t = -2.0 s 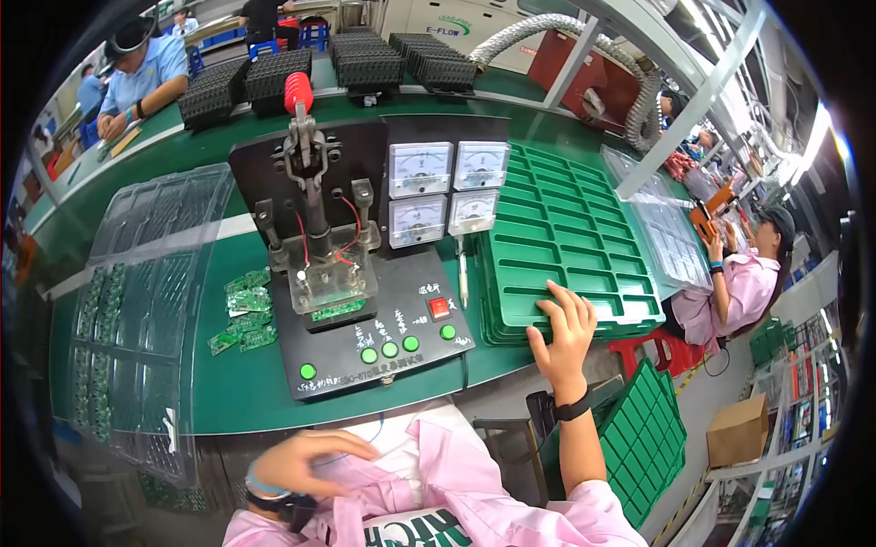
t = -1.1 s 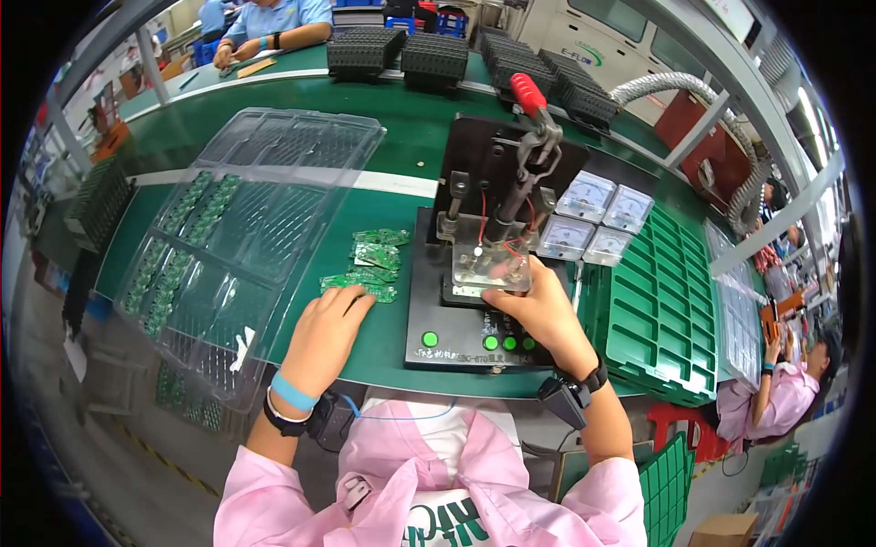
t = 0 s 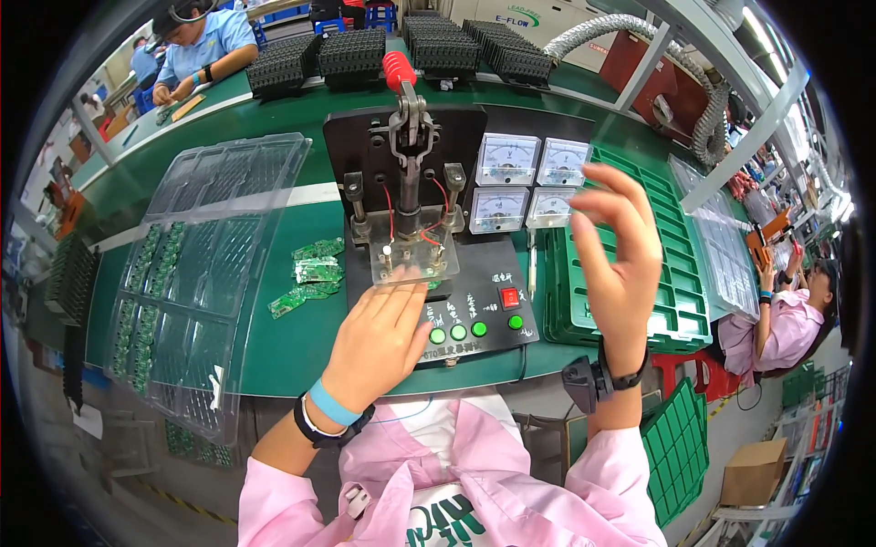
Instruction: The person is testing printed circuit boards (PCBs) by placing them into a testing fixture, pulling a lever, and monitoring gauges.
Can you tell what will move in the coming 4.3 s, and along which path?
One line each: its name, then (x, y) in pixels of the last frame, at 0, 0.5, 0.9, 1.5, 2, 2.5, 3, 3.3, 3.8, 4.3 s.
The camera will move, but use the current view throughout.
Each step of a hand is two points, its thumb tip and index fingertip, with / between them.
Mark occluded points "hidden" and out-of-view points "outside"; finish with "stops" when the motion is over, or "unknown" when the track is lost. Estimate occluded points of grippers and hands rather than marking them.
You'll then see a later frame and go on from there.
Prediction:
red-handled toggle lever: (398, 72) (402, 64) (449, 229) (449, 229) (394, 36) (396, 71) (396, 71) (396, 71) (396, 71) (381, 233)
small green circuit board: (415, 283) (411, 285) (412, 286) (412, 286) (412, 286) (411, 287) (521, 278) (611, 283) stops
small green circuit board: (287, 302) (287, 302) (287, 302) hidden hidden (289, 303) (411, 293) (405, 283) (418, 285) (418, 285)
left hand: (420, 324)/(419, 284) (445, 361)/(422, 290) (397, 381)/(375, 345) (379, 343)/(380, 267) (369, 336)/(362, 277) (288, 318)/(286, 299) (387, 314)/(401, 297) (414, 328)/(416, 282) (440, 367)/(451, 282) (383, 327)/(387, 293)
right hand: (572, 217)/(574, 202) (386, 99)/(407, 51) (480, 339)/(475, 304) (460, 374)/(452, 348) (374, 205)/(350, 143) (441, 289)/(439, 269) (523, 283)/(534, 267) (610, 281)/(619, 270) (635, 288)/(638, 284) (488, 350)/(490, 325)

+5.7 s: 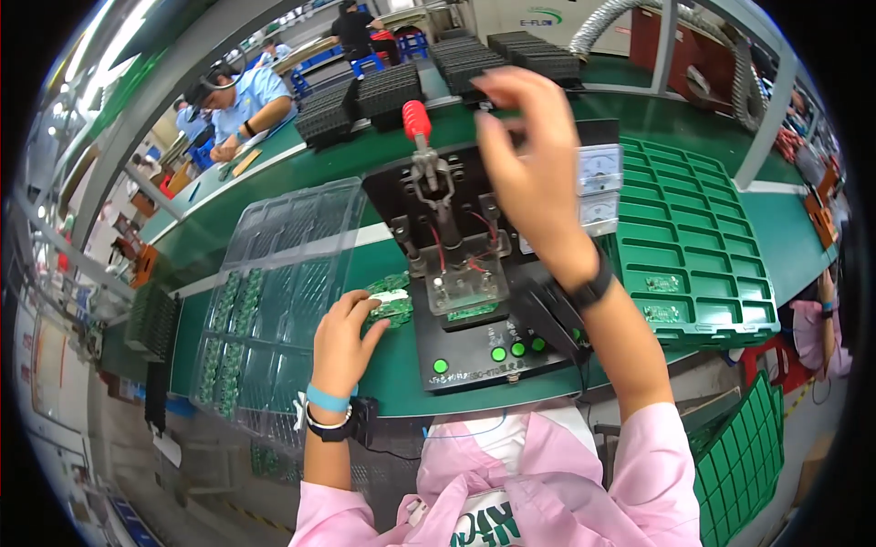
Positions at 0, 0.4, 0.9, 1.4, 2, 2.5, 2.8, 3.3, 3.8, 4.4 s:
red-handled toggle lever: (416, 120) (416, 120) (416, 120) (416, 120) (416, 120) (413, 122) (452, 265) (417, 121) stops
small green circuit board: (472, 310) (465, 314) (472, 308) (495, 289) (591, 272) (651, 260) (644, 253) stops
small green circuit board: hidden (390, 306) (454, 316) (457, 313) (469, 308) stops
left hand: (386, 328)/(375, 299) (381, 315)/(381, 302) (432, 339)/(444, 328) (443, 334)/(454, 316) (490, 359)/(478, 310) (455, 194)/(413, 124) (470, 335)/(477, 301) (426, 370)/(428, 326) (442, 369)/(452, 297) (377, 331)/(371, 313)
right hand: (480, 122)/(486, 98) (491, 310)/(490, 294) (478, 319)/(475, 289) (510, 303)/(520, 289) (504, 290)/(500, 276) (671, 254)/(666, 247) (655, 278)/(647, 264) (525, 387)/(508, 367) (516, 369)/(503, 333) (516, 252)/(520, 199)

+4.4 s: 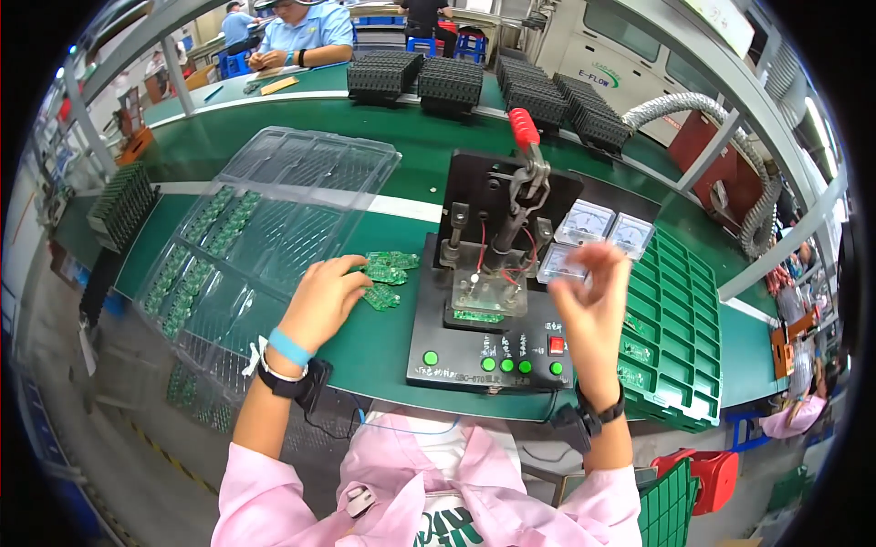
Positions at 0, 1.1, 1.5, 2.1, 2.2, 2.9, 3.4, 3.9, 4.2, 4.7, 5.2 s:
small green circuit board: (478, 316) (640, 321) (649, 309) stops
small green circuit board: (375, 275) (487, 316) (484, 316) (484, 316) (484, 316) (484, 316) (484, 316) (472, 317) (500, 304) (605, 340) (647, 288)
small green circuit board: hidden hidden hidden hidden hidden hidden hidden (374, 273) (416, 302) (470, 311) (467, 310)
left hand: (368, 300)/(370, 279) (480, 346)/(491, 320) (503, 377)/(526, 340) (441, 373)/(456, 348) (429, 362)/(439, 330) (430, 364)/(452, 292) (396, 326)/(393, 270) (362, 285)/(368, 272) (401, 312)/(415, 293) (464, 346)/(479, 317) (473, 366)/(483, 323)
right hand: (548, 279)/(572, 235) (636, 331)/(647, 332) (670, 294)/(672, 289) (557, 366)/(558, 343) (529, 383)/(534, 361) (480, 398)/(489, 369) (558, 113)/(593, 96) (487, 324)/(494, 305) (498, 314)/(509, 303) (609, 346)/(618, 335) (657, 280)/(663, 271)

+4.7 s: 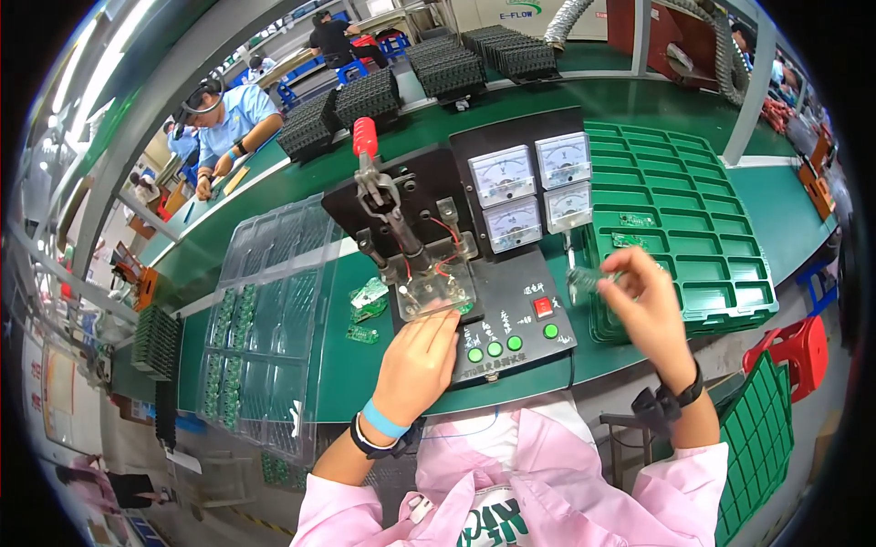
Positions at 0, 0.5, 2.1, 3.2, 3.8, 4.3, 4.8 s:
small green circuit board: (591, 279) (624, 197) stops
small green circuit board: (450, 309) (440, 311) (442, 316) (461, 310) (552, 303) (640, 154) hidden
small green circuit board: (361, 334) (361, 334) (361, 334) (363, 339) (368, 346) (421, 337) (442, 312)
left hand: (455, 345)/(454, 313) (464, 361)/(452, 320) (449, 387)/(420, 361) (365, 351)/(369, 338) (366, 363)/(371, 349) (418, 357)/(423, 336) (464, 341)/(462, 308)
right hand: (600, 282)/(605, 266) (637, 181)/(639, 169) (485, 362)/(461, 339) (476, 309)/(474, 294) (558, 284)/(558, 269) (630, 144)/(637, 136) (407, 194)/(393, 157)

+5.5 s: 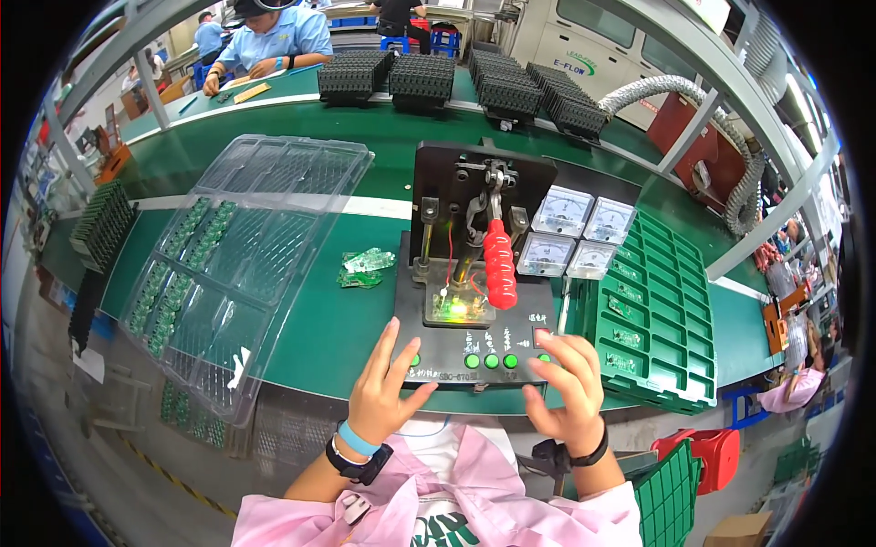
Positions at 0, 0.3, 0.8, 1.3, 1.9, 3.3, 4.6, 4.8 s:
red-handled toggle lever: (500, 265) (500, 265) (500, 265) (547, 123) (497, 118) (491, 118) (479, 278) (482, 280)
small green circuit board: (368, 261) (368, 261) (368, 261) (368, 261) (383, 261) (466, 312) (450, 314) (451, 314)
left hand: (434, 382)/(418, 342) (434, 389)/(407, 343) (433, 389)/(416, 350) (436, 389)/(418, 353) (380, 267)/(373, 260) (469, 356)/(474, 323) (436, 391)/(438, 370) (434, 390)/(438, 370)
right hand: (520, 392)/(522, 370) (479, 396)/(476, 375) (460, 368)/(464, 332) (475, 286)/(468, 202) (483, 312)/(485, 303) (536, 131)/(526, 109) (464, 363)/(464, 325) (445, 348)/(441, 309)

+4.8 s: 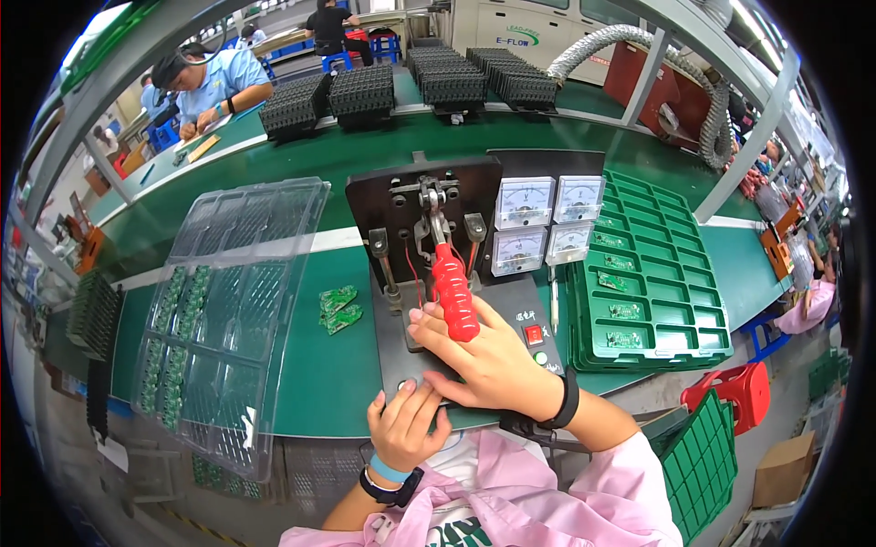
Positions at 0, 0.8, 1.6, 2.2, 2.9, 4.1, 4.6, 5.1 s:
red-handled toggle lever: (454, 293) (418, 127) (418, 127) (418, 127) (418, 127) (418, 127) (449, 291) (412, 114)
small green circuit board: (433, 333) (441, 330) (549, 294) (608, 181) (593, 188) (609, 190) hidden hidden
small green circuit board: (344, 319) (350, 313) (426, 328) (443, 331) stops
left hand: (438, 408)/(436, 389) (343, 330)/(346, 320) (424, 358)/(438, 335) (461, 391)/(473, 355) (429, 398)/(403, 346) (395, 381)/(371, 339) (408, 387)/(375, 341) (408, 383)/(381, 342)
right hand: (434, 369)/(417, 334) (476, 319)/(474, 304) (561, 302)/(566, 280) (616, 177)/(619, 174) (597, 194)/(593, 181) (488, 409)/(481, 385) (436, 362)/(419, 338) (446, 194)/(432, 137)

